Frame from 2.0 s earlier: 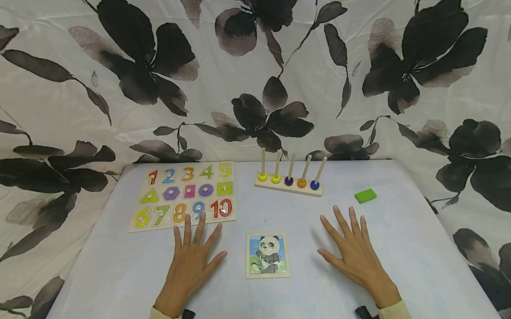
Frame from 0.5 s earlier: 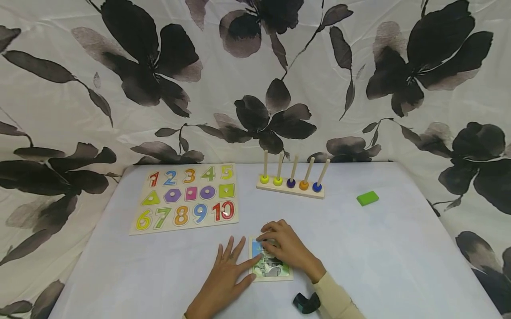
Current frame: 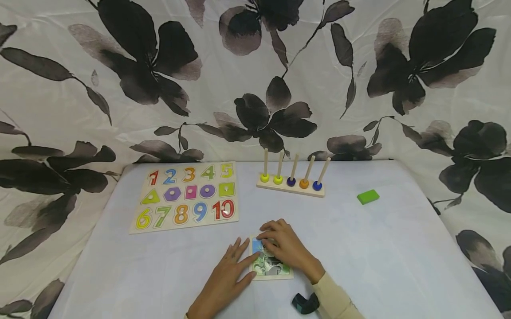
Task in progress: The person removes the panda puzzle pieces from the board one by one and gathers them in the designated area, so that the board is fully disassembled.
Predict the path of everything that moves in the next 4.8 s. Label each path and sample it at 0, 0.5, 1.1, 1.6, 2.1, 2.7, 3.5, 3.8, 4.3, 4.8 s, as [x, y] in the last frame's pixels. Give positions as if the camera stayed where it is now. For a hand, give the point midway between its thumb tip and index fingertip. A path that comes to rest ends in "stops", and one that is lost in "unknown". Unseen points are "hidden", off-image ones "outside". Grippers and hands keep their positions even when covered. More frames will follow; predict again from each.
light blue corner puzzle piece: [257, 244] [257, 244] [257, 244] [257, 244] [257, 244] [257, 244] [258, 242] [258, 243] [259, 242] [277, 235]
right hand: [252, 239] [252, 239] [254, 238] [253, 238] [251, 238] [251, 238] [252, 237] [251, 238] [252, 236] [274, 228]

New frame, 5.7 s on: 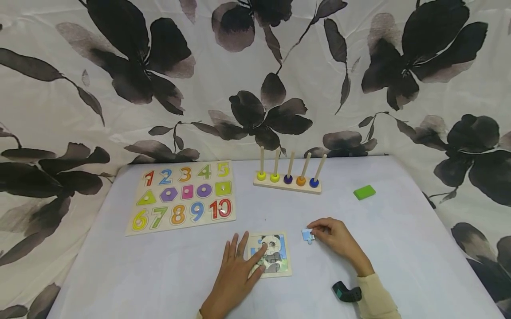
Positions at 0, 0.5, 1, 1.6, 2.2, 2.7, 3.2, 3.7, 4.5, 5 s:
panda face puzzle piece: [269, 241] [269, 241] [269, 241] [269, 241] [266, 243] [267, 242] [268, 238] [299, 228] [328, 233] [325, 233]
right hand: [302, 229] [302, 228] [283, 224] [254, 240] [255, 240] [258, 236] [262, 233] [294, 224] [320, 226] [318, 226]

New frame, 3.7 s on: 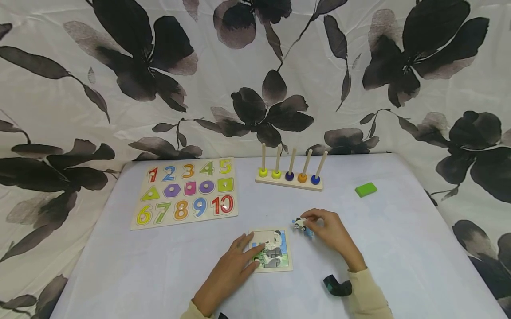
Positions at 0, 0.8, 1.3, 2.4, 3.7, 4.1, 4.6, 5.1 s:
panda face puzzle piece: [299, 224] [328, 230] stops
left hand: [256, 252] [255, 255] [255, 254] [255, 257] [259, 255] [259, 255] [263, 256] [268, 256]
right hand: [295, 220] [321, 223] [319, 222] [315, 218] [268, 238] [268, 238] [269, 234] [268, 231]

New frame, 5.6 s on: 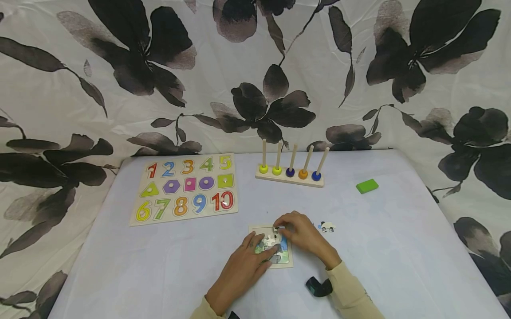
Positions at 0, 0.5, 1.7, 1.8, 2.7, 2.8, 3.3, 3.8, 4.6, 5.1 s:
panda ear corner puzzle piece: [279, 231] [279, 232] [281, 232] [281, 233] [328, 220] [336, 219] [348, 223] [349, 226] stops
right hand: [268, 227] [269, 228] [272, 231] [272, 231] [320, 213] [327, 212] [339, 214] [341, 218] stops

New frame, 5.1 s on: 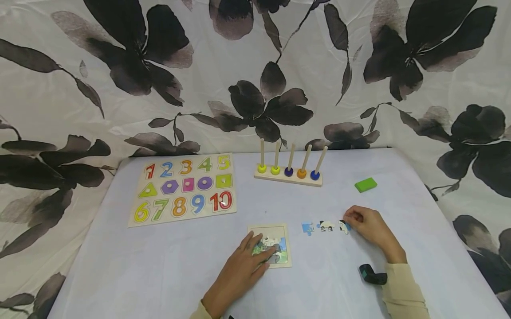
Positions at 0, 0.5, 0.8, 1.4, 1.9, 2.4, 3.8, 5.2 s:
right hand: [336, 217] [314, 211] [275, 224] [254, 239] stops

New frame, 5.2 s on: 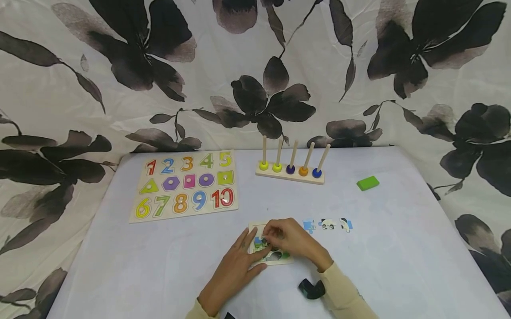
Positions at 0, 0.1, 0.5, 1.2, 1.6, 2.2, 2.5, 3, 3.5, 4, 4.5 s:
blue and green edge puzzle piece: [261, 241] [266, 238] [301, 228] [314, 242] [314, 242] [314, 242] [314, 243] [314, 243] hidden hidden hidden
right hand: [258, 236] [262, 233] [296, 224] [308, 236] [308, 236] [308, 236] [309, 236] [296, 228] [266, 233] stops

